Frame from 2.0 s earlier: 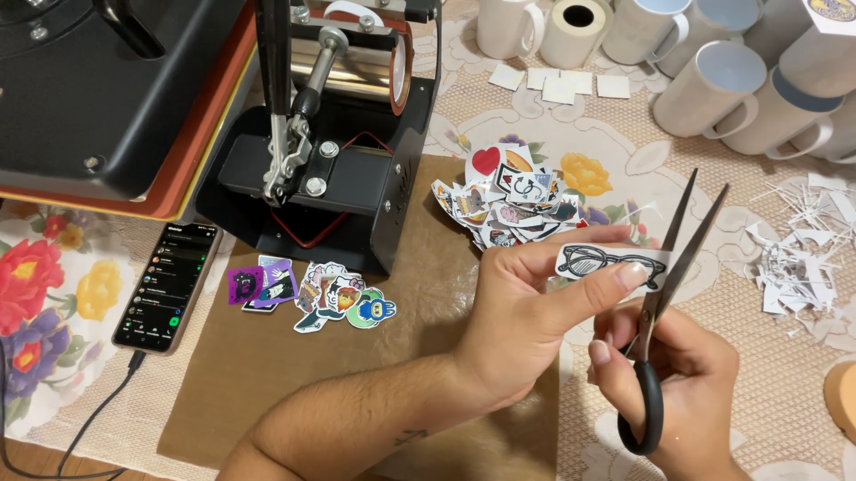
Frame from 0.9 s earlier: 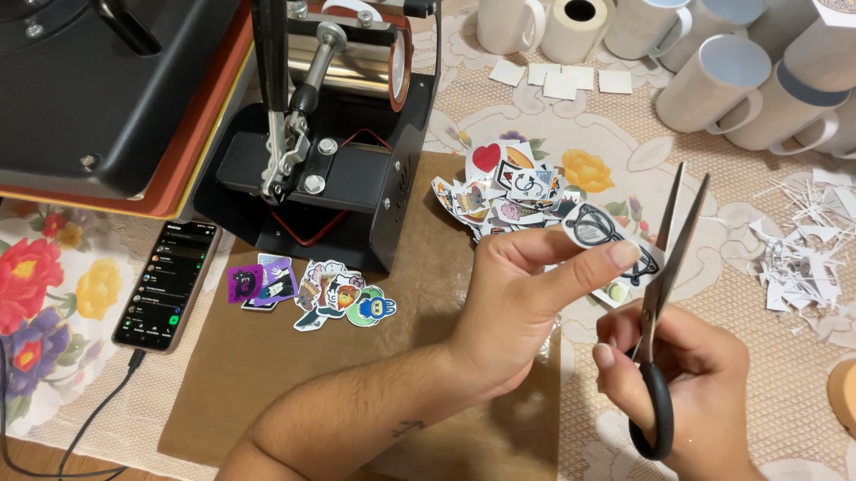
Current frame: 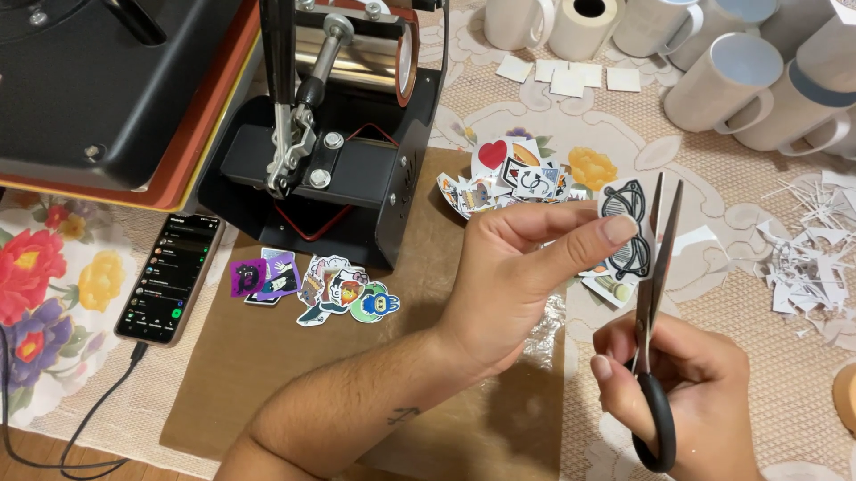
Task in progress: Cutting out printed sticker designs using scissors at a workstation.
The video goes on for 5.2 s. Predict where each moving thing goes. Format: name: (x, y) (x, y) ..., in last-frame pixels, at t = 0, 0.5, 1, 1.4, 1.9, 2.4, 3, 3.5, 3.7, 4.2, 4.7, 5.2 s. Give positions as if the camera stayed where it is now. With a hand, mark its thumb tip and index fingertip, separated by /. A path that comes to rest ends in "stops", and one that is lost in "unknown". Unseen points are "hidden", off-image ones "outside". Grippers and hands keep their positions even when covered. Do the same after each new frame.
black-handled scissors: (646, 318) (651, 322) (650, 319) (646, 324) (645, 323) (643, 336) (643, 338) (649, 333) (652, 330) (655, 329) (659, 321) (656, 318)
black-and-white glasses sticker: (626, 231) (637, 255) (634, 255) (628, 257) (625, 258) (624, 284) (626, 288) (629, 288) (631, 285) (636, 287) (644, 284) (643, 280)
left hand: (625, 235)/(621, 223) (634, 255)/(633, 245) (635, 254)/(629, 244) (632, 254)/(625, 251) (626, 258)/(628, 252) (629, 277)/(619, 281) (628, 284)/(624, 284) (631, 282)/(625, 285) (637, 278)/(628, 288) (640, 281)/(631, 293) (646, 278)/(635, 296) (648, 273)/(639, 301)
right hand: (591, 362)/(614, 374) (597, 363)/(623, 370) (595, 361)/(621, 374) (594, 371)/(620, 382) (595, 372)/(619, 379) (597, 376)/(618, 380) (595, 375)/(620, 380) (599, 373)/(625, 380) (603, 371)/(627, 375) (606, 367)/(625, 367) (608, 356)/(625, 363) (607, 351)/(624, 361)

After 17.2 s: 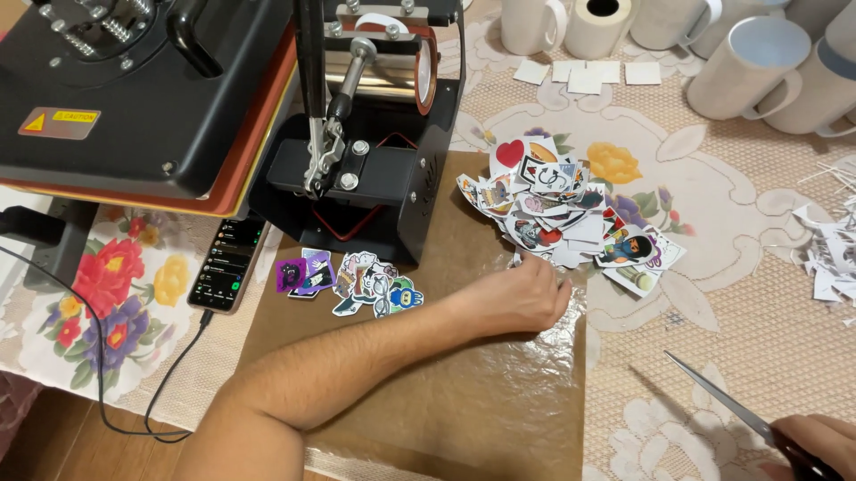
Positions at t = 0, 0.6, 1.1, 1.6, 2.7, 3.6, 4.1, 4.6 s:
black-handled scissors: (760, 426) (678, 377) (612, 311) (629, 304) (666, 300) (666, 303) (657, 305) (658, 309)
orange and red flame sticker: hidden (523, 334) (547, 353) (559, 313) (645, 258) (646, 264) (637, 264) (637, 270)
left hand: (548, 285)/(546, 285) (488, 373)/(500, 363) (495, 381)/(512, 370) (560, 324)/(560, 316) (651, 255)/(651, 263) (652, 259)/(653, 266) (643, 261)/(638, 268) (641, 269)/(636, 268)
right hand: (756, 461)/(769, 445) (640, 420)/(649, 398) (564, 349)/(585, 339) (575, 333)/(599, 323) (595, 339)/(621, 343) (595, 336)/(625, 343) (595, 341)/(624, 356) (599, 342)/(628, 358)

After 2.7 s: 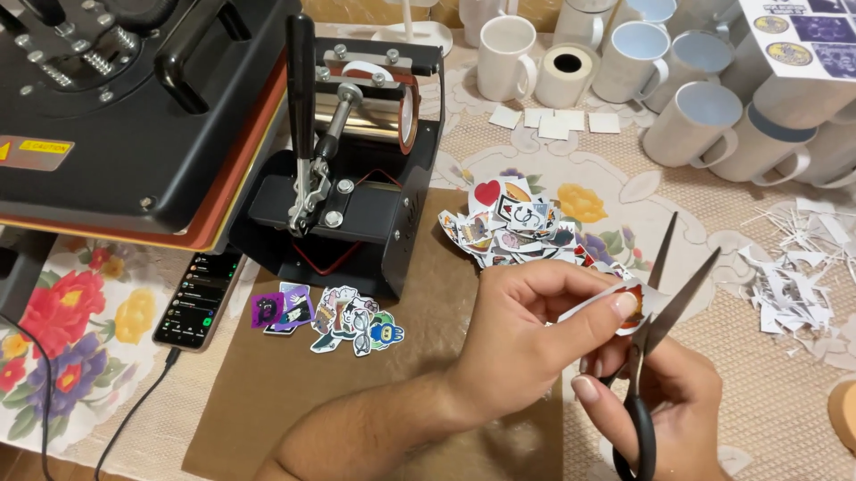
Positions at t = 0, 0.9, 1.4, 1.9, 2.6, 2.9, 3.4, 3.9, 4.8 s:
black-handled scissors: (641, 341) (641, 343) (633, 345) (634, 349) (641, 353) (641, 353) (643, 352) (768, 340) (715, 300)
orange and red flame sticker: (623, 306) (624, 312) (616, 312) (616, 317) (618, 334) (619, 331) (616, 327) (606, 314) (598, 273)
left hand: (629, 304)/(628, 311) (630, 307)/(631, 313) (621, 309)/(617, 315) (620, 315)/(616, 315) (625, 331)/(616, 334) (625, 330)/(617, 334) (625, 325)/(615, 333) (620, 318)/(622, 306) (614, 279)/(619, 280)
right hand: (578, 379)/(602, 382) (577, 376)/(605, 382) (577, 381)/(604, 396) (581, 381)/(608, 397) (587, 384)/(607, 384) (589, 383)/(614, 392) (594, 384)/(621, 402) (704, 363)/(744, 363) (683, 326)/(678, 302)

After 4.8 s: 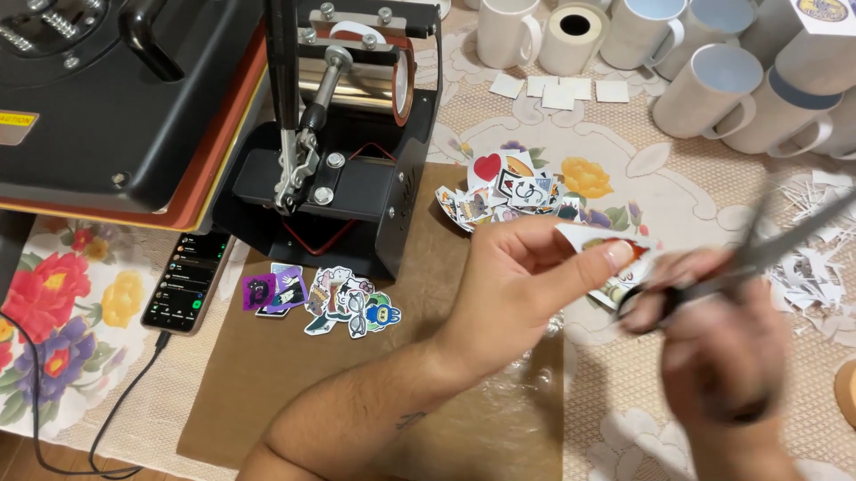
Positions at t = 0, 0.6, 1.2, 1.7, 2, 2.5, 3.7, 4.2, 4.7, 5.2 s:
black-handled scissors: (729, 277) (739, 248) (643, 300) (641, 298) (641, 297) (639, 302) (625, 312) (634, 314) stops
orange and red flame sticker: (609, 249) (606, 249) (618, 265) (620, 266) (619, 265) (617, 260) (612, 247) (625, 265) (619, 266) (623, 275)
left hand: (626, 255)/(630, 256) (624, 259)/(630, 246) (633, 264)/(626, 294) (632, 265)/(638, 283) (631, 264)/(624, 293) (632, 264)/(616, 295) (605, 242)/(609, 238) (624, 259)/(624, 255) (618, 260)/(620, 255) (624, 272)/(625, 270)
right hand: (694, 305)/(688, 279) (700, 271)/(690, 217) (585, 332)/(607, 347) (582, 329)/(610, 343) (583, 326)/(613, 347) (587, 331)/(612, 352) (575, 350)/(597, 365) (584, 346)/(605, 360) (581, 351)/(604, 367) (586, 350)/(610, 366)

